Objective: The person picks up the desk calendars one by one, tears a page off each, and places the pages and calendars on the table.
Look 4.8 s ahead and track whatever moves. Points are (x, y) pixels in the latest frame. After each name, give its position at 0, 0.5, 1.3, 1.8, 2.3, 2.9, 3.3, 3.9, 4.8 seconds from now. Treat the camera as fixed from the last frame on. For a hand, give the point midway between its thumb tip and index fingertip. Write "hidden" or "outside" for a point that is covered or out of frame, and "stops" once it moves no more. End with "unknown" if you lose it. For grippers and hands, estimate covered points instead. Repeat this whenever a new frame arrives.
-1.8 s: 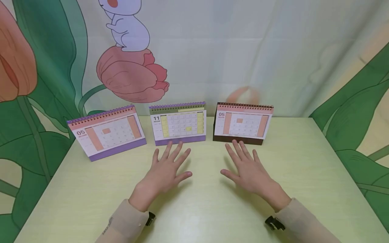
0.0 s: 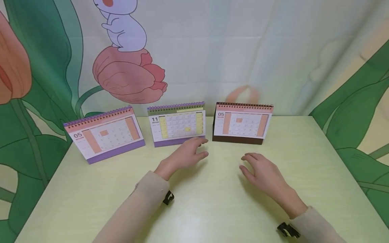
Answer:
left hand: (202, 144) (207, 137) (210, 135) (211, 130) (211, 130) (212, 130) (216, 132) (214, 132) (209, 138)
right hand: (232, 159) (233, 160) (233, 162) (232, 163) (232, 163) (233, 163) (232, 161) (234, 149) (229, 142)

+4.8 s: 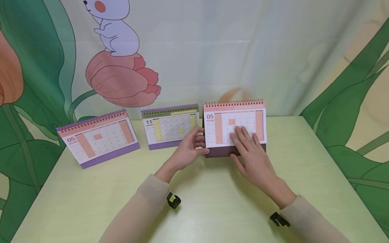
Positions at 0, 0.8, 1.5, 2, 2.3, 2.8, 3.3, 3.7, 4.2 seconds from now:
pink desk calendar with brown base: (235, 128) (228, 134) (220, 133) (218, 134) (217, 134) (216, 134) (217, 135) (220, 136) (221, 136)
pink May calendar page: (235, 125) (228, 131) (220, 130) (218, 130) (217, 130) (216, 130) (217, 129) (220, 129) (221, 129)
left hand: (203, 139) (195, 145) (190, 146) (188, 146) (187, 146) (186, 146) (187, 148) (188, 148) (190, 148)
right hand: (223, 142) (215, 145) (209, 145) (208, 142) (207, 143) (206, 143) (211, 142) stops

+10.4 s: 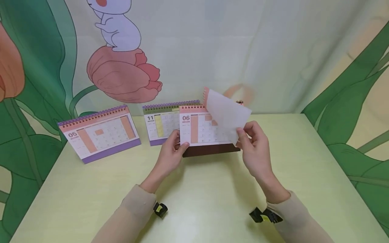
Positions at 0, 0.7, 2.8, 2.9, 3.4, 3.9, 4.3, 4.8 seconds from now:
pink desk calendar with brown base: (210, 130) (208, 137) (180, 138) (185, 136) (186, 136) (193, 136) (204, 135) (213, 134)
pink May calendar page: (227, 115) (239, 117) (299, 113) (291, 114) (288, 121) (289, 130) (290, 132) (293, 129)
left hand: (185, 138) (181, 141) (158, 145) (161, 144) (162, 143) (168, 143) (177, 142) (185, 141)
right hand: (229, 130) (242, 118) (298, 116) (294, 117) (288, 123) (290, 130) (291, 130) (289, 126)

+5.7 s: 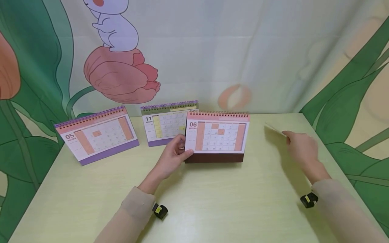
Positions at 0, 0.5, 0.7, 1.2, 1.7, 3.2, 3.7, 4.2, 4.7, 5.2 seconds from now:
pink desk calendar with brown base: (216, 137) (216, 136) (217, 137) (217, 137) (225, 135) (233, 125) stops
pink May calendar page: (277, 131) (286, 137) (287, 139) (289, 141) stops
left hand: (188, 144) (188, 145) (189, 144) (189, 145) (195, 144) (205, 132) (204, 130) (200, 130) (185, 135) (159, 131)
right hand: (271, 134) (266, 141) (264, 143) (261, 145) (255, 153) (240, 171) (238, 177) (237, 177) (235, 176) (236, 173)

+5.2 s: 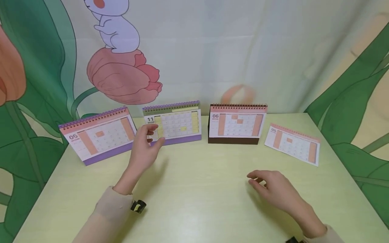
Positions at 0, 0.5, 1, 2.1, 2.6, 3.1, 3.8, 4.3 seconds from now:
yellow-green November desk calendar with purple base: (173, 124) (173, 124) (173, 124) (173, 123) (174, 121) (174, 121) (175, 125) (176, 131)
left hand: (161, 131) (151, 130) (154, 134) (156, 135) (158, 135) (158, 133) (158, 136) (158, 142)
right hand: (238, 174) (235, 174) (233, 176) (234, 175) (233, 175) (233, 175) (230, 174) (221, 163)

